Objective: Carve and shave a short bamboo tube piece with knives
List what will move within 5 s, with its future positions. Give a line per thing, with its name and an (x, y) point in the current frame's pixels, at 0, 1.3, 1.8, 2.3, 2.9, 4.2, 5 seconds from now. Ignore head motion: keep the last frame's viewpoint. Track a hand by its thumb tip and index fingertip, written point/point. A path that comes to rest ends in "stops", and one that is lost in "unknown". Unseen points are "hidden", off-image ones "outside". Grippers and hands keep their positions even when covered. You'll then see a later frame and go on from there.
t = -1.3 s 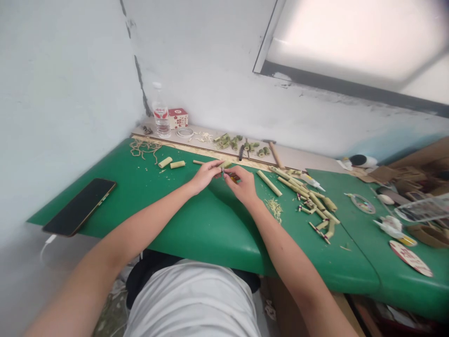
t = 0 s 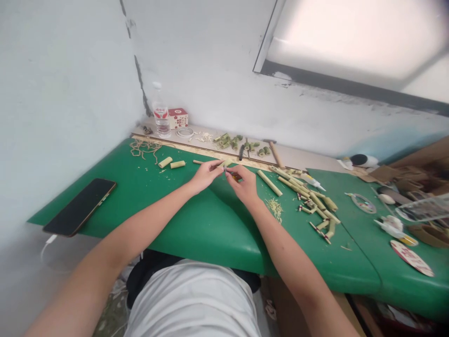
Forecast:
short green bamboo tube: (226, 164) (226, 164) (226, 162) (226, 163) (227, 162) (222, 164) (202, 150)
yellow utility knife: (234, 175) (234, 174) (233, 176) (246, 168) (235, 175) (237, 174) (226, 181)
left hand: (225, 168)/(227, 161) (225, 167)/(228, 161) (225, 166)/(226, 161) (227, 166)/(229, 162) (227, 167)/(228, 163) (226, 168)/(223, 165) (210, 154)/(206, 150)
right hand: (226, 173)/(224, 172) (226, 173)/(224, 172) (223, 173)/(221, 172) (240, 165)/(238, 165) (224, 173)/(222, 173) (230, 173)/(226, 168) (218, 180)/(215, 175)

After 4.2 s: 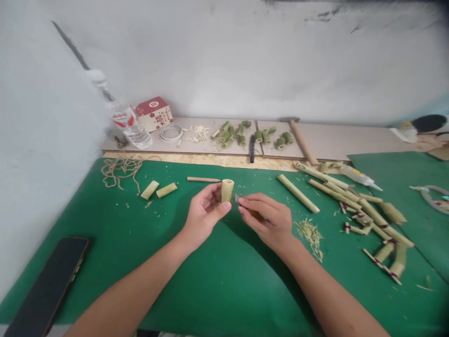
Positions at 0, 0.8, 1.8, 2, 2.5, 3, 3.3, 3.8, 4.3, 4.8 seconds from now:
short green bamboo tube: (227, 191) (192, 176) (199, 181) (206, 185) (201, 179) (199, 178) (202, 177) (190, 169) (183, 170) (196, 177)
yellow utility knife: (251, 212) (235, 215) (200, 233) (200, 233) (200, 233) (200, 233) (200, 233) (197, 230) (206, 204) (254, 229)
wooden-handled carving knife: (204, 180) (204, 180) (220, 181) (239, 193) (220, 205) (283, 213) (304, 225) (277, 199) stops
left hand: (233, 203)/(228, 187) (205, 184)/(199, 171) (206, 189)/(204, 183) (211, 192)/(210, 184) (209, 188)/(206, 184) (207, 186)/(204, 183) (210, 186)/(204, 168) (194, 172)/(195, 168) (189, 171)/(183, 164) (206, 182)/(200, 174)
right hand: (241, 206)/(233, 205) (224, 214)/(218, 209) (230, 185)/(226, 187) (252, 199)/(246, 199) (226, 215)/(219, 207) (290, 228)/(283, 219) (312, 239)/(304, 230) (206, 221)/(207, 215) (211, 211)/(210, 203) (259, 237)/(255, 235)

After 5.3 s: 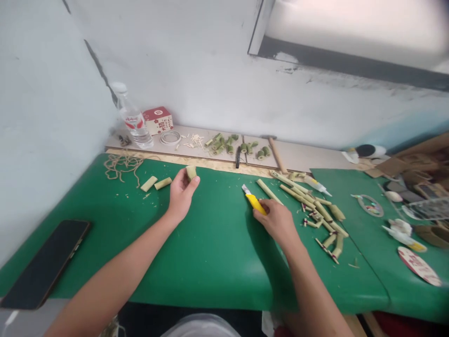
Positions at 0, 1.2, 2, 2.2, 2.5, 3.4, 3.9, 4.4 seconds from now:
yellow utility knife: (255, 202) (207, 169) (217, 167) (214, 169) (212, 174) (206, 183) stops
left hand: (201, 176)/(195, 173) (200, 172)/(192, 168) (194, 167)/(191, 172) (195, 170)/(189, 176) (199, 174)/(200, 172) (207, 183)/(198, 169) stops
right hand: (256, 210)/(255, 207) (205, 178)/(204, 174) (215, 171)/(211, 171) (213, 174)/(210, 172) (210, 177)/(209, 176) (202, 187)/(198, 185) (202, 188)/(198, 185) (202, 187)/(200, 181)

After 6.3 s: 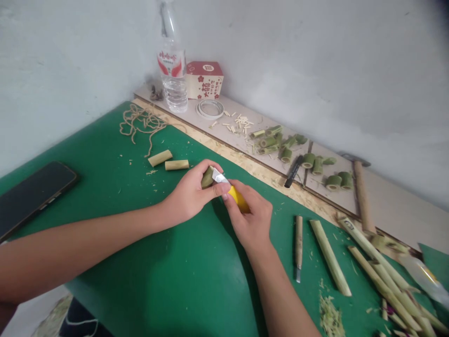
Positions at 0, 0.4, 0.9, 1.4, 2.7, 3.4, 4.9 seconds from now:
yellow utility knife: (234, 194) (235, 198) (234, 195) (236, 194) (234, 198) (235, 194) (246, 187)
left hand: (235, 187)/(221, 176) (233, 189)/(223, 167) (233, 187)/(222, 172) (232, 188)/(222, 175) (231, 190)/(224, 172) (232, 187)/(218, 185) (219, 176)/(219, 182)
right hand: (224, 191)/(223, 183) (222, 195)/(219, 186) (223, 193)/(221, 184) (225, 192)/(224, 183) (222, 197)/(219, 188) (224, 192)/(222, 183) (240, 185)/(239, 180)

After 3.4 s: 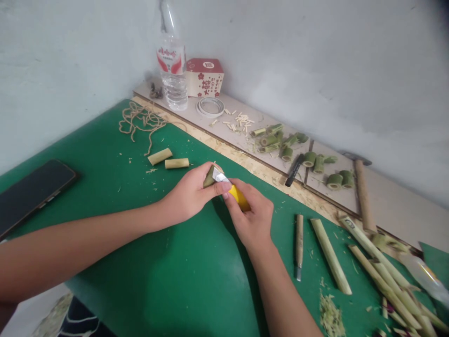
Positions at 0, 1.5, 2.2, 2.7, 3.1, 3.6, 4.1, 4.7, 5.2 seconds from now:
short green bamboo tube: (211, 176) (208, 183) (213, 189) (212, 183) (214, 172) (215, 173) (210, 174) stops
yellow utility knife: (235, 193) (246, 186) (246, 187) (246, 187) (234, 194) stops
left hand: (232, 185)/(218, 183) (219, 174)/(220, 181) (219, 178)/(224, 187) (216, 182)/(226, 177) (226, 181)/(223, 160) (229, 180)/(223, 174) (230, 179)/(223, 172) (231, 184)/(224, 173) (230, 181)/(218, 181)
right hand: (224, 191)/(223, 182) (240, 183)/(239, 178) (240, 183)/(239, 179) (238, 184)/(238, 179) (223, 193)/(220, 186) (225, 190)/(226, 182) (226, 189)/(226, 180) (224, 192)/(220, 185) (225, 189)/(225, 181)

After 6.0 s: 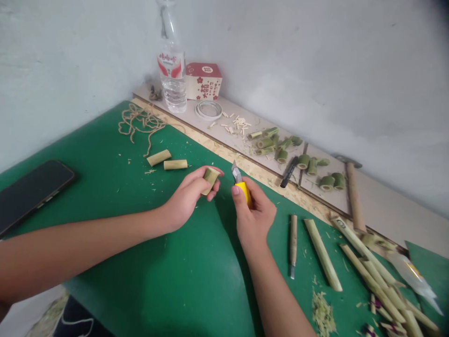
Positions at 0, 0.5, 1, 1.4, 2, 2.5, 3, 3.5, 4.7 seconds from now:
short green bamboo tube: (210, 180) (217, 181) (218, 180) (212, 186) (198, 192) (195, 213) (184, 233) (192, 221) (216, 196)
yellow utility knife: (241, 189) (242, 190) (243, 190) (243, 190) (244, 189) (270, 186) (267, 188) (268, 186) (265, 184)
left hand: (213, 187)/(221, 178) (230, 190)/(226, 175) (230, 185)/(219, 177) (224, 172)/(204, 190) (218, 199)/(209, 188) (209, 226)/(250, 171) (192, 256)/(264, 193) (202, 235)/(261, 203) (232, 192)/(231, 175)
right hand: (234, 186)/(233, 182) (234, 185)/(232, 180) (234, 186)/(235, 181) (235, 185)/(235, 182) (236, 185)/(236, 181) (267, 184)/(261, 179) (265, 184)/(261, 181) (267, 184)/(261, 181) (263, 184)/(259, 180)

